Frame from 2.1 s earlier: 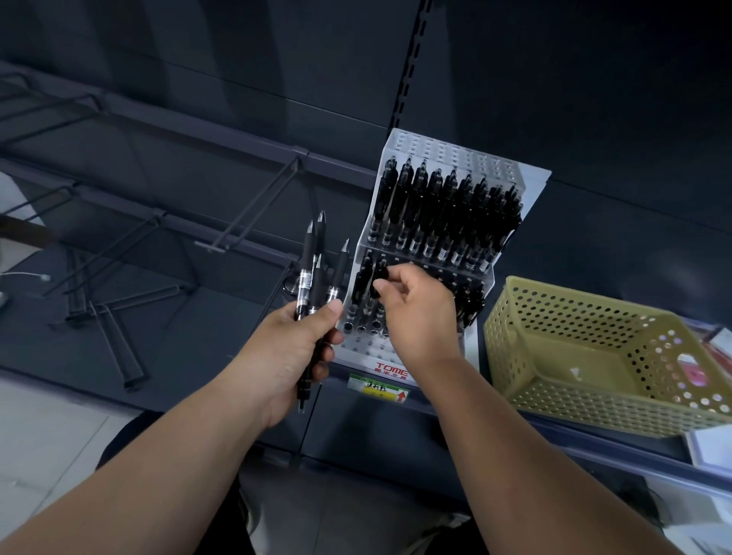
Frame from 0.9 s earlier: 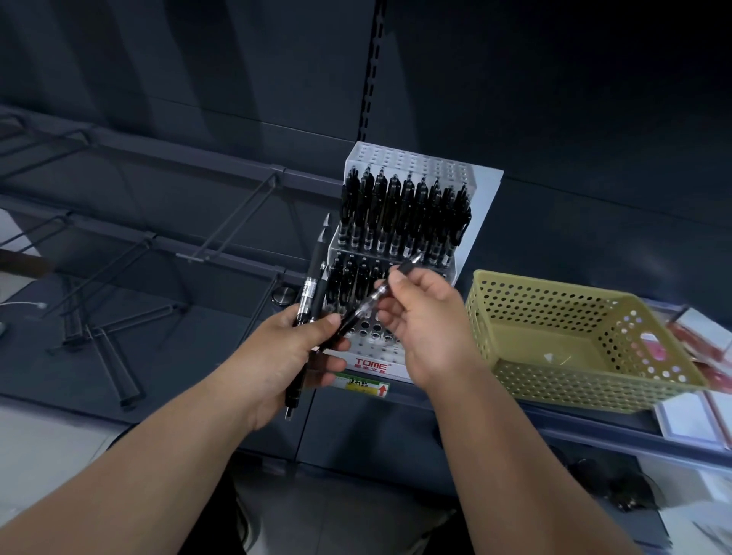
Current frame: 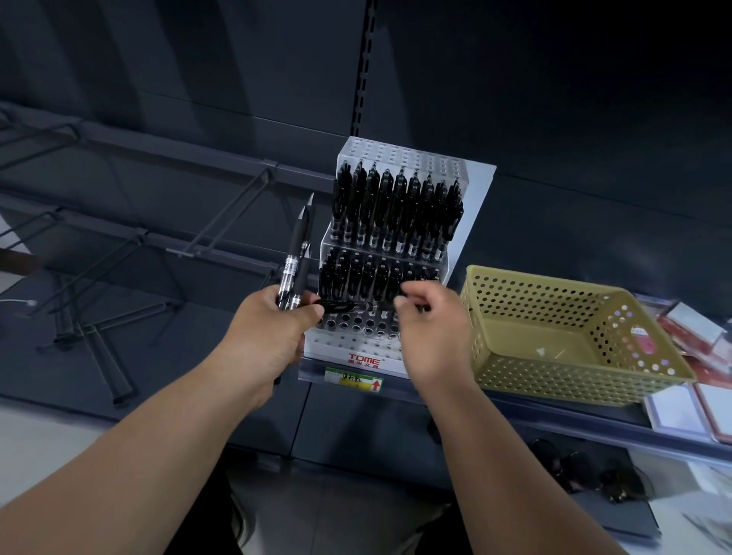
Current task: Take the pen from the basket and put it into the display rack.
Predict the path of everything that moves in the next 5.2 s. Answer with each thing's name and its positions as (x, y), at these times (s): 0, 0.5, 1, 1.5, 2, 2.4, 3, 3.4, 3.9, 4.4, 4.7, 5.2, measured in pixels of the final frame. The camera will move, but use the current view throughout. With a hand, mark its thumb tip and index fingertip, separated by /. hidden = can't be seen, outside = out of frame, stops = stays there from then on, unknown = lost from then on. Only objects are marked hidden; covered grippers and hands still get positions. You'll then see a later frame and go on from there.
black retractable pen: (366, 304) (369, 317) (360, 285) (351, 291) (352, 290) hidden hidden hidden hidden hidden hidden hidden
black retractable pen: (301, 257) (295, 254) (285, 256) (293, 263) (314, 276) (341, 284) (373, 308) (356, 322) (376, 296) (369, 286) (367, 290) (366, 295)
black retractable pen: (293, 307) hidden hidden hidden hidden (308, 318) (291, 325) (291, 323) (292, 321) (291, 322) (292, 324) (297, 328)
black retractable pen: (288, 275) (286, 278) (273, 272) (279, 280) (286, 285) (306, 295) (284, 280) (304, 281) (286, 282) (286, 281) (287, 282) (291, 288)
left hand: (319, 309)/(317, 305) (316, 279)/(311, 302) (286, 264)/(302, 300) (300, 273)/(307, 301) (317, 303)/(319, 309) (338, 319)/(336, 323) (325, 305)/(322, 304) (333, 309)/(334, 310) (296, 271)/(312, 305) (297, 276)/(307, 306) (298, 279)/(308, 309) (305, 290)/(314, 309)
right hand: (395, 295)/(396, 278) (364, 289)/(365, 278) (370, 263)/(372, 250) (355, 286)/(354, 281) (349, 286)/(355, 294) (380, 247)/(369, 256) (430, 305)/(427, 306) (351, 325)/(339, 311) (389, 271)/(380, 273) (381, 264)/(375, 259) (377, 274)/(374, 265) (368, 288)/(367, 290)

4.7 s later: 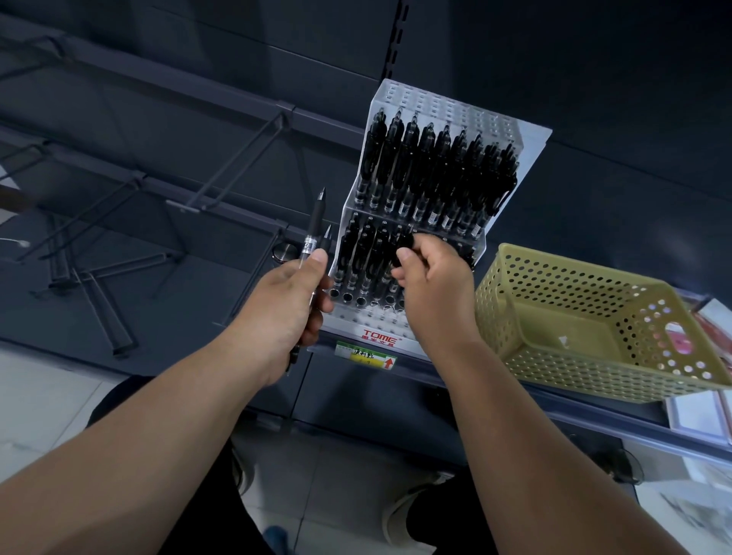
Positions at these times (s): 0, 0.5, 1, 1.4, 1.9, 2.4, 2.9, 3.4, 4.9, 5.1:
black retractable pen: (311, 300) (316, 304) (338, 307) (372, 285) (438, 282) (437, 268) (410, 275) (407, 276) hidden hidden
black retractable pen: (308, 252) (311, 259) (312, 260) (331, 296) (323, 275) (325, 267) (318, 266) (323, 267) (476, 292) (472, 280)
left hand: (319, 249)/(330, 284) (327, 262)/(337, 284) (335, 258)/(352, 279) (357, 249)/(361, 266) (349, 262)/(361, 281) (318, 258)/(342, 292) (313, 273)/(332, 292) (319, 269)/(340, 291) (383, 286)/(386, 288) (367, 276)/(359, 246)
right hand: (408, 248)/(403, 237) (394, 262)/(392, 264) (400, 283)/(395, 272) (368, 339)/(380, 293) (465, 268)/(461, 262) (461, 249)/(451, 242) (413, 264)/(418, 243) (409, 269)/(414, 264) (515, 260)/(519, 247) (494, 251)/(498, 241)

